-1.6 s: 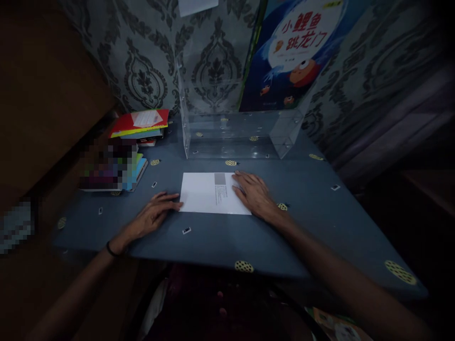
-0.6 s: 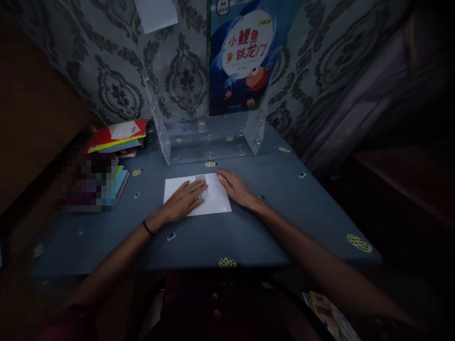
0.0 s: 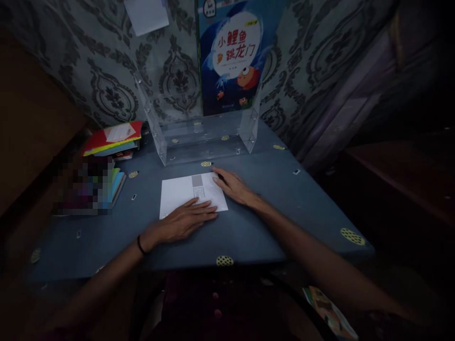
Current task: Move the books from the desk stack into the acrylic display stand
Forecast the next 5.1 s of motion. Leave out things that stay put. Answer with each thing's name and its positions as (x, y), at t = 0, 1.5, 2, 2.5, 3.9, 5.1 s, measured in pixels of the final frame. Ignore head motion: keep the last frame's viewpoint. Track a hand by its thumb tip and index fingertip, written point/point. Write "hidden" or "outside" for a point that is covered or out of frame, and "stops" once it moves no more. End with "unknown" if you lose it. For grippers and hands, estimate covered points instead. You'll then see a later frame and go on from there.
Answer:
white booklet: (192, 195) (184, 187) (192, 199) stops
left hand: (203, 223)/(220, 216) (165, 204)/(181, 194) (177, 206)/(176, 197) (173, 198)/(176, 188) (185, 188)/(190, 179) (179, 212)/(185, 197)
right hand: (213, 178)/(209, 170) (223, 192)/(218, 178) (225, 190)/(218, 181) (203, 217)/(193, 212) (207, 177)/(199, 170) (204, 184)/(198, 173)

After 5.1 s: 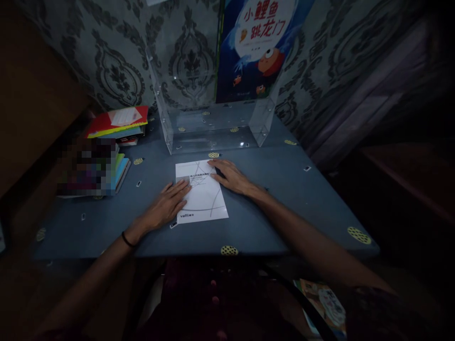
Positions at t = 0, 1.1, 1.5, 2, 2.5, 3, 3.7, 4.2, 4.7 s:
white booklet: (199, 189) (190, 201) (191, 200) (190, 201) (190, 202) (192, 200) (211, 107) (255, 68) (266, 61)
left hand: (185, 201)/(192, 187) (178, 222)/(184, 205) (216, 254)/(223, 232) (171, 247)/(180, 234) (172, 198)/(167, 184) (184, 198)/(184, 189) (194, 123)/(194, 124) (223, 82)/(229, 76) (231, 71)/(238, 63)
right hand: (211, 175)/(206, 164) (233, 223)/(219, 218) (234, 224)/(218, 218) (228, 219)/(214, 215) (200, 211)/(192, 196) (205, 210)/(198, 188) (245, 117)/(246, 123) (286, 73)/(280, 80) (293, 65)/(286, 71)

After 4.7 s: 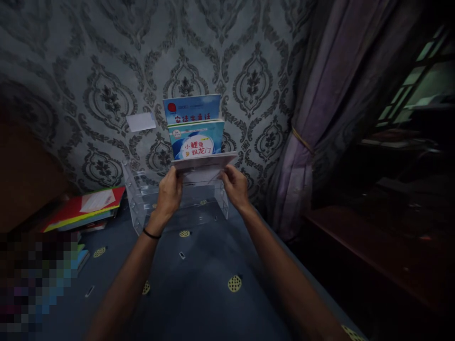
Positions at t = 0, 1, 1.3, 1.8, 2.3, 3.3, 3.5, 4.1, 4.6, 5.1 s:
white booklet: (203, 170) (203, 174) (202, 174) (202, 174) (203, 174) (208, 188) stops
black and magenta book with purple starburst cover: (20, 277) (20, 277) (20, 277) (20, 277) (20, 277) (20, 277) (20, 277) (28, 280) (29, 292) (36, 287)
left hand: (181, 175)/(185, 171) (185, 184)/(183, 182) (184, 182)/(184, 182) (184, 183)/(184, 183) (184, 184)/(184, 184) (180, 198)/(182, 193) (163, 213)/(166, 207) (23, 274)/(16, 272) (36, 286)/(30, 275) (39, 286)/(15, 274)
right hand: (221, 172)/(218, 174) (221, 179)/(216, 171) (220, 179)/(215, 171) (221, 179)/(216, 172) (221, 178)/(215, 173) (218, 192)/(213, 189) (212, 204)/(209, 202) (189, 259)/(184, 262) stops

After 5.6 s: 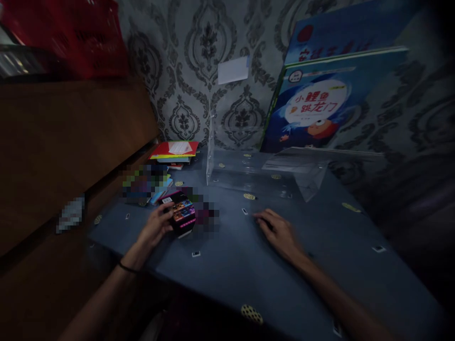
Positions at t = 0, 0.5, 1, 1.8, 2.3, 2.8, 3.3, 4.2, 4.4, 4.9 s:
black and magenta book with purple starburst cover: (182, 214) (222, 235) (224, 239) (223, 238) (224, 238) (220, 234) (220, 235) (223, 230) (223, 231) (223, 238)
left hand: (176, 212)/(174, 203) (210, 236)/(214, 234) (208, 219)/(212, 209) (204, 216)/(207, 207) (204, 216)/(207, 207) (245, 238)/(256, 232) (239, 260)/(264, 274) (180, 249)/(191, 245) (184, 245)/(190, 240) (188, 230)/(192, 226)
right hand: (258, 219)/(250, 219) (252, 222)/(244, 220) (233, 238)/(225, 228) (214, 237)/(211, 220) (251, 231)/(237, 223) (260, 225)/(245, 212) (259, 226)/(244, 215) (253, 227)/(242, 219) (251, 227)/(242, 221) (227, 231)/(224, 231)

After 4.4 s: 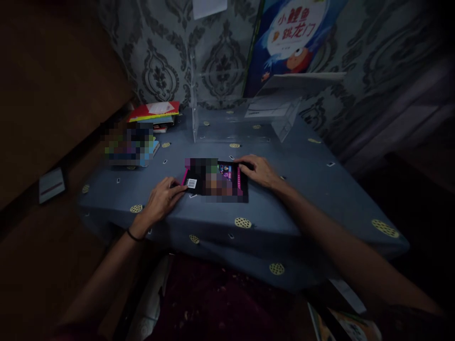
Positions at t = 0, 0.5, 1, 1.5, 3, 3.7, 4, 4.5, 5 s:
black and magenta book with purple starburst cover: (215, 180) (216, 187) (215, 186) (215, 184) (214, 174) (215, 171) (212, 174) (208, 195) (220, 166)
left hand: (183, 191)/(188, 187) (184, 179)/(187, 176) (186, 181)/(188, 178) (196, 180)/(190, 171) (198, 182)/(203, 168) (215, 213)/(233, 205) (217, 217)/(224, 183) (193, 214)/(214, 201) (203, 146)/(195, 152)
right hand: (240, 166)/(232, 164) (220, 169)/(217, 173) (193, 176)/(189, 167) (218, 166)/(211, 159) (230, 161)/(227, 156) (229, 159)/(224, 154) (229, 160)/(223, 156) (242, 194)/(233, 181) (240, 159)/(238, 162)

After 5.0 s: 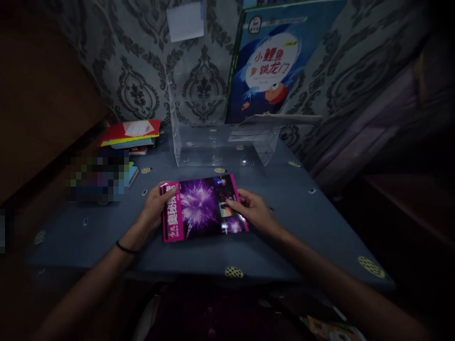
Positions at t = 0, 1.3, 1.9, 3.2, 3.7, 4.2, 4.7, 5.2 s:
black and magenta book with purple starburst cover: (203, 207) (202, 205) (189, 206) (190, 208) (190, 210) (198, 209) (257, 166) (277, 85)
left hand: (183, 187)/(175, 188) (185, 197)/(187, 184) (209, 179)/(207, 179) (190, 257)/(197, 228) (175, 217)/(174, 202) (186, 201)/(189, 195) (247, 156)/(243, 154) (259, 88)/(255, 83)
right hand: (225, 200)/(223, 198) (210, 197)/(207, 184) (215, 249)/(204, 240) (190, 193)/(188, 181) (199, 227)/(195, 206) (213, 215)/(213, 190) (278, 160)/(275, 166) (300, 83)/(296, 80)

